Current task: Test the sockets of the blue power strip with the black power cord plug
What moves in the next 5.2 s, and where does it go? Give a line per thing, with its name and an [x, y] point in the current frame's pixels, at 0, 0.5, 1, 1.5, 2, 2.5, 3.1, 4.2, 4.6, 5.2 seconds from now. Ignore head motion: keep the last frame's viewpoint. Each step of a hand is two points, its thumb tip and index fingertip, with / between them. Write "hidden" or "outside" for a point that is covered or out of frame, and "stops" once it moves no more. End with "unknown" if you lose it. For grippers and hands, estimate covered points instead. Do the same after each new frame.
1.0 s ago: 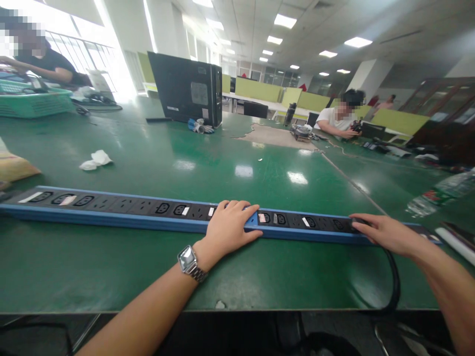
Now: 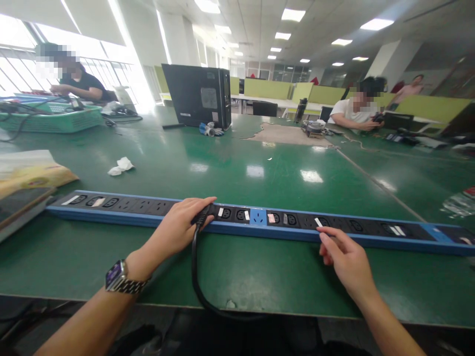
black power cord plug: [205, 211] [255, 214] [311, 215] [313, 217] [356, 202] [378, 222] [247, 204] [255, 213] [259, 216] [315, 219]
left hand: [213, 216]/[215, 200] [263, 221]/[261, 207] [297, 223]/[310, 188] [273, 229]/[268, 210] [271, 230]/[268, 210] [272, 231]/[269, 210] [259, 214]/[261, 195] [263, 218]/[260, 205] [263, 221]/[263, 199] [284, 224]/[282, 193]
right hand: [321, 235]/[316, 230] [321, 235]/[315, 230] [315, 222]/[312, 205] [310, 213]/[306, 217] [350, 203]/[348, 200] [373, 220]/[374, 220] [315, 218]/[308, 202] [310, 233]/[308, 238] [310, 230]/[307, 234] [316, 215]/[311, 211]

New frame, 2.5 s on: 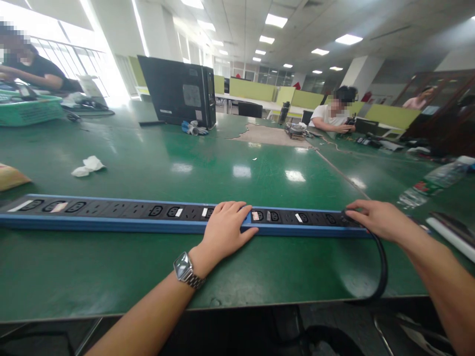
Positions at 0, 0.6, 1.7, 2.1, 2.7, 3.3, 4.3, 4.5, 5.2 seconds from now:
black power cord plug: [349, 216] [231, 203] [240, 212] [244, 215] [295, 215] [294, 212] [347, 217] [308, 212] [188, 210]
left hand: [257, 228]/[253, 208] [242, 212]/[245, 193] [247, 217]/[245, 204] [247, 219]/[248, 198] [268, 221]/[266, 191] [262, 222]/[262, 204] [261, 222]/[262, 203] [286, 231]/[295, 207] [184, 218]/[190, 204]
right hand: [345, 214]/[346, 214] [293, 213]/[288, 199] [291, 228]/[289, 234] [291, 226]/[288, 229] [296, 211]/[293, 208] [291, 210]/[290, 214] [350, 213]/[348, 212] [307, 217]/[304, 206] [288, 222]/[285, 225]

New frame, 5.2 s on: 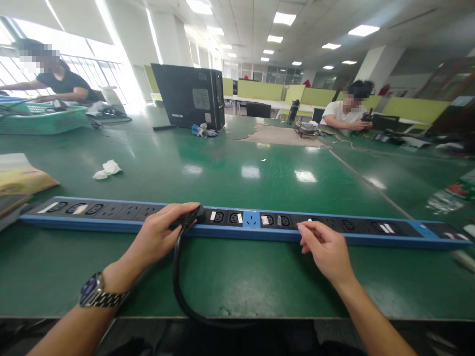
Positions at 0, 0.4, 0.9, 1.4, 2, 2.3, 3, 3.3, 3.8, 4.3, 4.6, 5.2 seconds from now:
black power cord plug: [197, 214] [192, 204] [253, 214] [256, 214] [256, 206] [306, 214] [308, 219] [362, 218] [370, 223] [197, 205] [197, 214] [201, 214]
left hand: [193, 221]/[199, 207] [194, 215]/[194, 201] [247, 219]/[255, 211] [249, 217]/[255, 208] [254, 215]/[260, 200] [291, 224]/[299, 199] [267, 222]/[269, 215] [268, 221]/[269, 215] [269, 222]/[271, 211] [218, 209]/[207, 192] [209, 221]/[205, 206] [202, 221]/[212, 206]
right hand: [300, 228]/[296, 230] [300, 231]/[297, 236] [299, 231]/[297, 236] [298, 231]/[296, 237] [298, 229]/[293, 232] [306, 213]/[301, 207] [307, 217]/[303, 213] [363, 216]/[359, 212] [369, 220]/[367, 216] [321, 221]/[316, 219] [316, 225]/[313, 227] [314, 229]/[311, 230]

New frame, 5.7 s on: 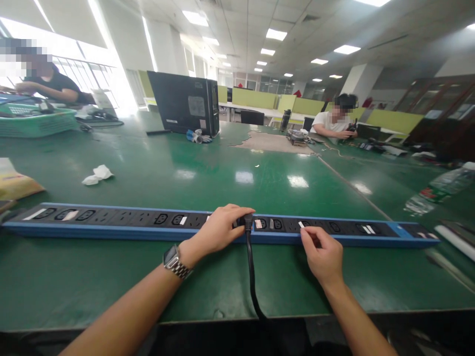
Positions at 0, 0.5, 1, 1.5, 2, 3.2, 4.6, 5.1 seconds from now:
black power cord plug: [247, 220] [277, 214] [299, 221] [305, 215] [354, 224] [273, 226] [193, 220] [242, 213]
left hand: [246, 225]/[256, 212] [270, 221]/[281, 191] [266, 231]/[268, 206] [266, 232]/[267, 209] [266, 232]/[267, 209] [265, 235]/[271, 220] [195, 222]/[196, 209] [246, 218]/[249, 206]
right hand: [304, 232]/[302, 233] [290, 223]/[288, 213] [298, 219]/[294, 217] [308, 214]/[305, 212] [357, 223]/[356, 221] [272, 239]/[272, 209] [293, 230]/[291, 221] [287, 219]/[289, 213]

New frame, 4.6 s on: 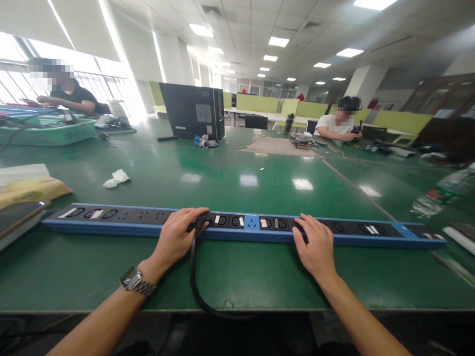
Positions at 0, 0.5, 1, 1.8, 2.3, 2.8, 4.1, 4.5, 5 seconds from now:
black power cord plug: [203, 219] [248, 213] [252, 213] [280, 221] [306, 218] [301, 224] [366, 203] [359, 226] [359, 227]
left hand: [205, 221]/[205, 209] [252, 217]/[254, 206] [252, 217]/[259, 206] [279, 231]/[276, 214] [271, 232]/[264, 214] [272, 238]/[265, 219] stops
right hand: [296, 229]/[295, 221] [291, 219]/[293, 213] [290, 216]/[290, 212] [285, 220]/[281, 215] [308, 213]/[304, 212] [300, 219]/[298, 220] [368, 207]/[372, 204] [360, 224]/[359, 224] [354, 225]/[353, 224]

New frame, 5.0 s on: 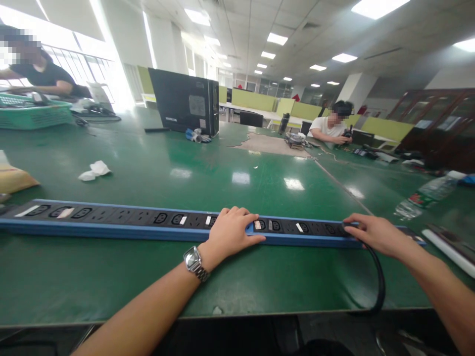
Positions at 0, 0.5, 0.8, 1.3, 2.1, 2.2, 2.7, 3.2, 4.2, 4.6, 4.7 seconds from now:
black power cord plug: [349, 229] [333, 206] [257, 228] [187, 216] [232, 214] [242, 217] [245, 217] [246, 222] [293, 223] [334, 211] [337, 219]
left hand: [265, 238]/[258, 218] [270, 239]/[269, 207] [259, 232]/[269, 214] [194, 222]/[194, 208] [232, 218]/[233, 205] [241, 221]/[245, 210] [242, 223]/[249, 212] [243, 225]/[249, 215] [264, 232]/[259, 215] [266, 237]/[258, 217] [266, 237]/[258, 216]
right hand: [345, 228]/[343, 227] [335, 209]/[329, 203] [264, 238]/[266, 217] [291, 226]/[292, 219] [292, 225]/[292, 219] [292, 226]/[292, 219] [292, 226]/[292, 219] [293, 224]/[293, 218] [287, 222]/[289, 223] [330, 209]/[331, 208] [332, 216]/[332, 216]

